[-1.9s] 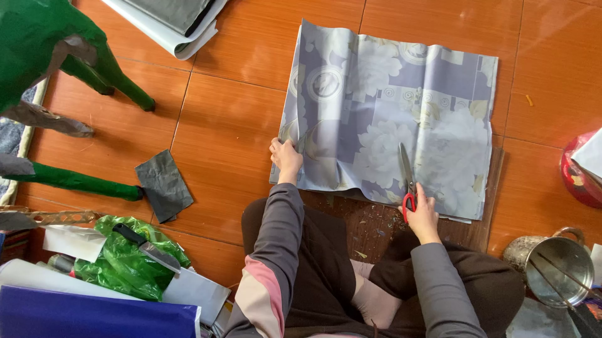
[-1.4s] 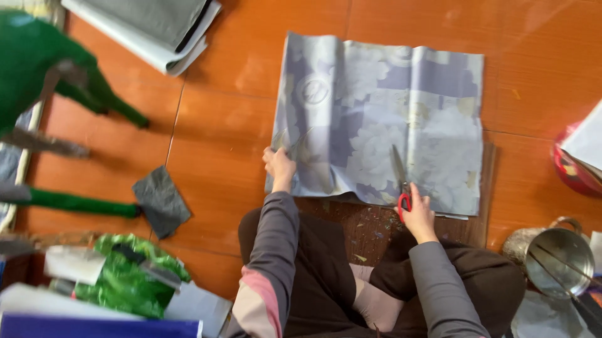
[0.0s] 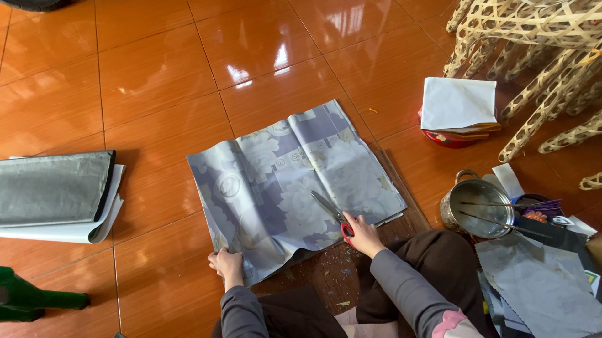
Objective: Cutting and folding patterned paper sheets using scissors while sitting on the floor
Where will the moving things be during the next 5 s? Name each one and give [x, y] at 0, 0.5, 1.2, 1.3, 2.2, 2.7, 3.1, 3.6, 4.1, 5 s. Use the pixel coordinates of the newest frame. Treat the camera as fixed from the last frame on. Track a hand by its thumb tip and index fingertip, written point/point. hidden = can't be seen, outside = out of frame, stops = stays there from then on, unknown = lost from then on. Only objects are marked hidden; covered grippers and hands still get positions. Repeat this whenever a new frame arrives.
left hand: [237, 255]/[229, 250] [239, 253]/[228, 250] [242, 254]/[227, 251] [242, 254]/[227, 251] [226, 252]/[218, 251] [234, 250]/[233, 247] [256, 244]/[252, 237] [252, 237]/[241, 233] [247, 255]/[242, 242] [269, 257]/[270, 265]
right hand: [347, 237]/[343, 212] [348, 237]/[343, 212] [344, 239]/[344, 212] [344, 240]/[344, 212] [343, 240]/[344, 212] [348, 238]/[346, 216] [246, 231]/[246, 227] [247, 229]/[252, 230] [250, 220]/[248, 223] [350, 242]/[344, 221]

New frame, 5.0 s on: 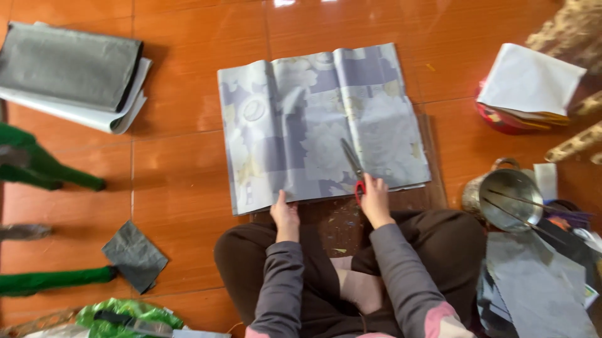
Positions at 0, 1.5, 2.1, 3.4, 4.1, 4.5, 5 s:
red-handled scissors: [357, 173] [299, 205] [299, 190] [291, 140] [286, 128] [282, 112] [280, 91]
large folded floral paper sheet: [323, 127] [315, 123] [323, 120] [318, 105] [302, 101] stops
left hand: [282, 188]/[280, 196] [283, 182]/[284, 194] [283, 184]/[284, 193] [284, 192]/[284, 207] [280, 192]/[283, 194] [280, 193]/[283, 194] [283, 198]/[287, 198]
right hand: [364, 195]/[366, 174] [294, 198]/[292, 215] [290, 178]/[289, 192] [282, 134]/[281, 145] [277, 124]/[284, 138] [272, 108]/[286, 122] [268, 84]/[280, 102]

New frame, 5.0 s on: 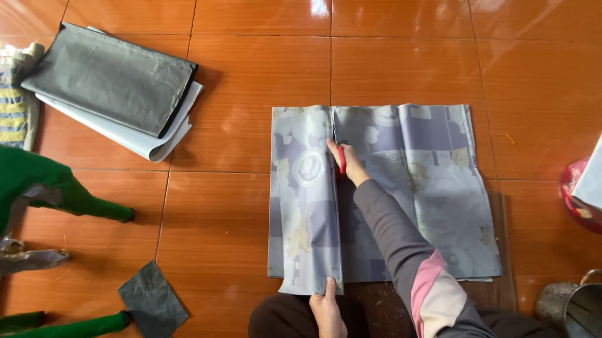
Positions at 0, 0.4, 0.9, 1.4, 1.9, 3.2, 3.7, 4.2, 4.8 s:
red-handled scissors: [338, 146] [335, 149] [367, 124] [389, 262] [420, 305] [377, 299] [377, 284] [378, 259] [376, 240]
large folded floral paper sheet: [388, 192] [394, 191] [431, 200] stops
small floral paper piece: hidden hidden [334, 171] [355, 235] [360, 234] [370, 237] [376, 243] stops
left hand: [329, 277]/[331, 274] [332, 275]/[332, 273] [334, 275]/[328, 267] [318, 262]/[300, 268] [357, 258]/[348, 258] [358, 263]/[350, 265] [367, 270]/[361, 276] [370, 271]/[367, 278] [370, 276]/[373, 281]
right hand: [327, 139]/[335, 158] [326, 147]/[335, 161] [357, 135]/[362, 135] [395, 260]/[401, 260] [423, 314]/[417, 317] [376, 306]/[372, 315] [380, 286]/[372, 296] [376, 263]/[372, 274] [377, 243]/[385, 264]

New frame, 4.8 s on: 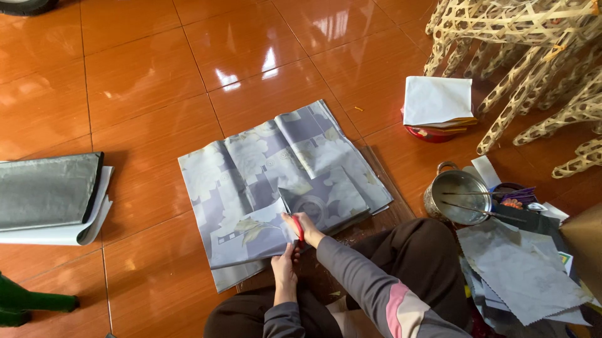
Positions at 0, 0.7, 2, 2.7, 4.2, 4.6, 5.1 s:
red-handled scissors: [292, 217] [295, 266] stops
small floral paper piece: [282, 214] [248, 232] [319, 200] [319, 211] [445, 115] [442, 122] [442, 122]
left hand: [290, 242]/[295, 246] [286, 232]/[293, 240] [309, 243]/[308, 240] [315, 239]/[306, 231] [303, 238]/[305, 234] [322, 241]/[328, 233] [330, 272]/[350, 265]
right hand: [281, 213]/[293, 226] [294, 224]/[286, 229] [356, 203]/[359, 204] [359, 210]/[361, 210] [432, 136]/[424, 133] [298, 266]/[296, 282] [326, 235]/[319, 237]

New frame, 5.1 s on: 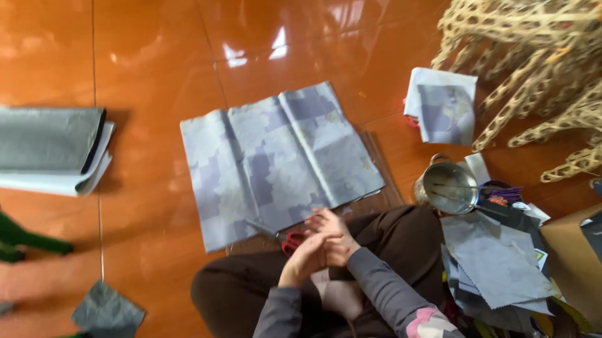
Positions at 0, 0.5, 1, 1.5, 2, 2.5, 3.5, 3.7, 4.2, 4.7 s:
red-handled scissors: [280, 238] [280, 239] [318, 228] [334, 209] [332, 210] [321, 215] [327, 260] [321, 247] [308, 233] [310, 232]
large folded floral paper sheet: [301, 158] [301, 158] [301, 158] [305, 157] [305, 156] [289, 164] [286, 155] stops
left hand: [322, 238]/[341, 235] [241, 216]/[243, 218] [245, 214]/[248, 213] [265, 213]/[257, 215] [268, 215]/[268, 204] [239, 216]/[238, 218] [275, 210]/[281, 210] stops
right hand: [321, 208]/[314, 210] [300, 259]/[295, 242] [321, 240]/[315, 220] [335, 226]/[337, 206] [336, 223]/[338, 203] [325, 227]/[326, 207] [331, 253]/[319, 272] [323, 242]/[311, 256] [308, 225]/[299, 236] [304, 237]/[302, 240]

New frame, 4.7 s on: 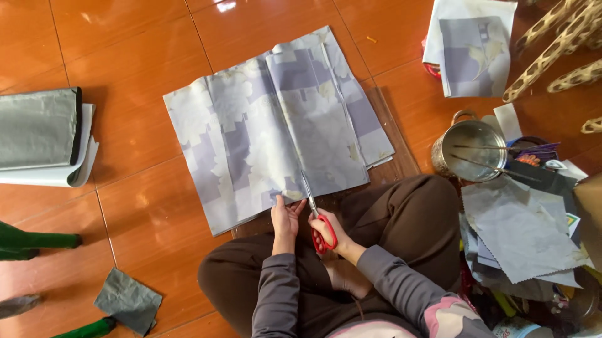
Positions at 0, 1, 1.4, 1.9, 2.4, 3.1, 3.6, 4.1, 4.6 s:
red-handled scissors: [316, 214] [312, 212] [312, 208] [308, 202] [304, 193] [298, 175] [295, 160] [291, 154] [291, 149]
large folded floral paper sheet: [284, 130] [284, 143] [286, 147] [283, 148] [286, 144] [280, 140] stops
left hand: [278, 191]/[285, 192] [294, 200]/[290, 201] [296, 203]/[294, 207] [290, 199]/[287, 206] [285, 196]/[284, 202] [285, 198]/[286, 207] [285, 203]/[285, 205] [286, 202]/[286, 203] [287, 203]/[290, 206]
right hand: [309, 222]/[307, 224] [309, 207]/[302, 220] [305, 206]/[304, 215] [303, 198]/[301, 210] [297, 190]/[298, 202] [292, 172]/[294, 186] [286, 158]/[297, 171] [281, 153]/[289, 165] [280, 150]/[294, 161]

